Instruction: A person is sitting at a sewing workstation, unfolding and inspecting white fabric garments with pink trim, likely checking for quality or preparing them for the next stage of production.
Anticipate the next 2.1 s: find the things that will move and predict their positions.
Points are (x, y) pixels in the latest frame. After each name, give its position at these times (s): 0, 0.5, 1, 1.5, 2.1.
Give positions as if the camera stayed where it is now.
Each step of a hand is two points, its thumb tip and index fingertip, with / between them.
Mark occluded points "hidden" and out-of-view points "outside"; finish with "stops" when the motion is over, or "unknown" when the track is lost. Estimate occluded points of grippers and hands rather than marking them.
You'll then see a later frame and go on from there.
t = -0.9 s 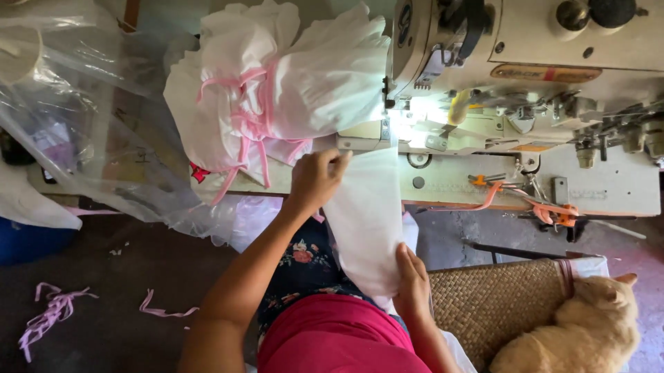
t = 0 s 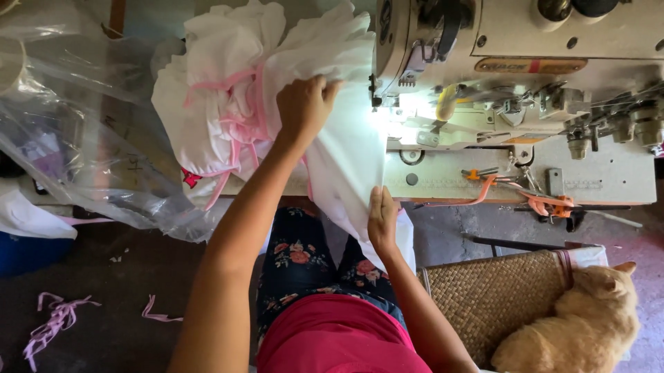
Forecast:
white garment with pink trim and red print: (340, 143) (343, 125) (331, 125) (334, 119) (326, 103)
left hand: (337, 84)/(322, 96) (339, 73)/(310, 47) (296, 147)/(289, 148) (300, 81)/(291, 89) (323, 180)/(299, 158)
right hand: (378, 191)/(369, 201) (379, 157)/(373, 169) (381, 180)/(374, 183) (380, 193)/(372, 200) (381, 152)/(372, 154)

